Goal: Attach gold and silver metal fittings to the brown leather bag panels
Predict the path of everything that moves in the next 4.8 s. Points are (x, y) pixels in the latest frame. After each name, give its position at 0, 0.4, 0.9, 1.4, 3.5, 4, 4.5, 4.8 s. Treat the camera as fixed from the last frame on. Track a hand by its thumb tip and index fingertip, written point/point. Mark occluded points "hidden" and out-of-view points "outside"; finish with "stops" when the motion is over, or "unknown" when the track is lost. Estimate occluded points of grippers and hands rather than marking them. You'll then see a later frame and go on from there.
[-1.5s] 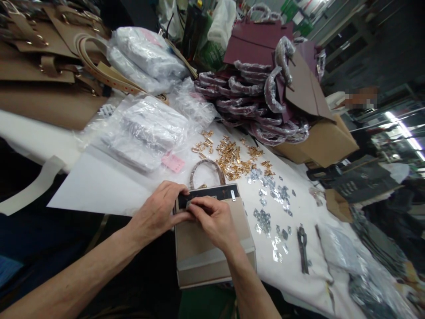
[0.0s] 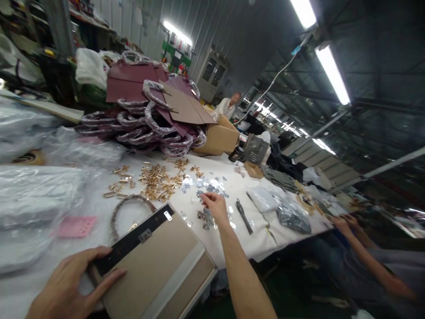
brown leather bag panel with beige lining: (156, 266) (150, 289) (148, 286) (149, 284) hidden (172, 269) (161, 285) (155, 287)
dark metal hand tool: (244, 216) (244, 216) (244, 216) (244, 216) (247, 205) (251, 207) (197, 202) (194, 214)
small silver metal plate: (201, 195) (121, 256) (104, 265) (102, 263) hidden hidden (115, 263) (115, 263)
left hand: (119, 266)/(112, 249) (121, 271)/(108, 254) (119, 270)/(107, 255) (113, 269)/(104, 254) unknown
right hand: (203, 193)/(204, 196) (128, 248)/(123, 250) (111, 261)/(99, 268) (110, 259)/(99, 263) (245, 212)/(249, 206) (252, 208)/(250, 210) (203, 193)/(201, 201) (201, 198)/(198, 214)

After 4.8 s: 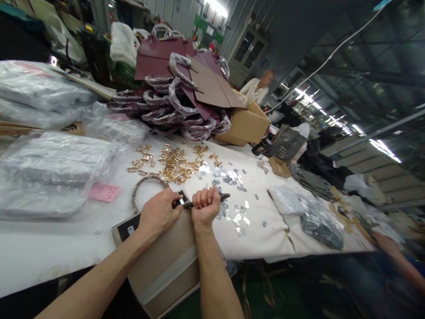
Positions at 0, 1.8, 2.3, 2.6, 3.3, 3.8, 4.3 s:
dark metal hand tool: (206, 201) (193, 188) (198, 194) (222, 198) (191, 218) (187, 217) (192, 204)
left hand: (181, 203)/(182, 199) (180, 207)/(178, 202) (182, 208)/(178, 202) (169, 226)/(171, 204) (160, 219)/(162, 212) (157, 217)/(161, 211) (157, 219)/(158, 214)
right hand: (216, 187)/(210, 202) (192, 176)/(195, 187) (194, 179)/(197, 195) (223, 187)/(221, 194) (192, 207)/(187, 223) (184, 204)/(180, 220) (181, 185)/(183, 204)

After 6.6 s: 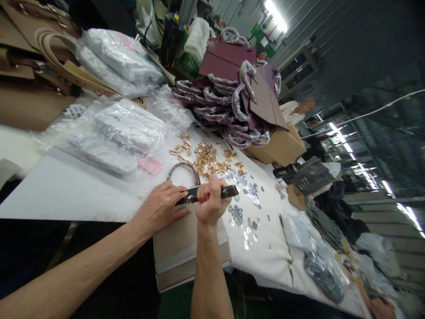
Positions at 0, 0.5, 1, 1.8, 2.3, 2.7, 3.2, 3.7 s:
dark metal hand tool: (212, 194) (204, 202) (219, 213) (186, 231) (181, 214) (177, 204) (172, 191) (174, 214)
left hand: (187, 211)/(188, 197) (187, 209)/(188, 199) (184, 216)/(188, 197) (162, 219)/(170, 202) (162, 219)/(169, 200) (164, 223)/(167, 201) stops
right hand: (213, 178)/(211, 196) (205, 186)/(203, 202) (217, 195)/(213, 213) (186, 215)/(180, 231) (181, 195)/(177, 214) unknown

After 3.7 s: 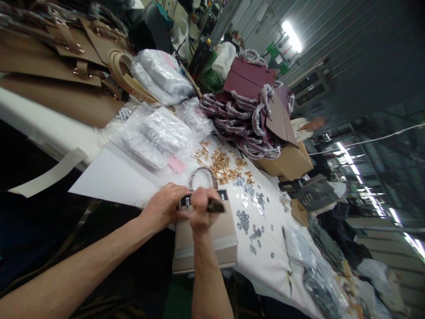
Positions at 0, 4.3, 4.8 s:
dark metal hand tool: (206, 206) (280, 242) (280, 242)
strip of off-white tape: (50, 176) hidden (194, 216)
right hand: (201, 187)/(200, 204) (225, 196)/(226, 192) (227, 211)/(230, 197)

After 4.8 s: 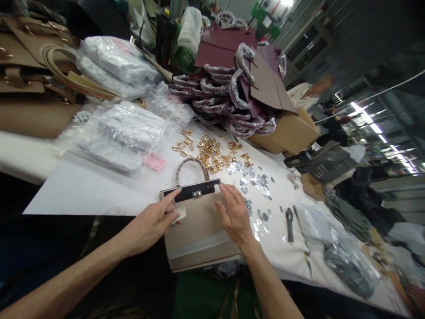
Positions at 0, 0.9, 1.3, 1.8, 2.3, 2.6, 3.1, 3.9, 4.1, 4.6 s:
brown leather bag panel with beige lining: (198, 226) (196, 235) stops
strip of off-white tape: (178, 214) (182, 230) (184, 236) (185, 233) (184, 236) (177, 243) (175, 224) (174, 216) (166, 219) (164, 230)
left hand: (181, 210)/(182, 190) (183, 233)/(183, 238) (186, 238)/(189, 237) (184, 235)/(187, 231) (185, 239)/(188, 242) (181, 231)/(180, 239) (182, 220)/(184, 223) (174, 217)/(177, 198) (164, 221)/(172, 201) (162, 233)/(168, 234)
right hand: (217, 203)/(217, 186) (185, 235)/(182, 232) (186, 239)/(185, 237) (191, 237)/(188, 236) (186, 241)/(183, 234) (190, 253)/(182, 255) (198, 195)/(197, 196) (192, 211)/(194, 189) (188, 219)/(183, 202) (166, 233)/(160, 231)

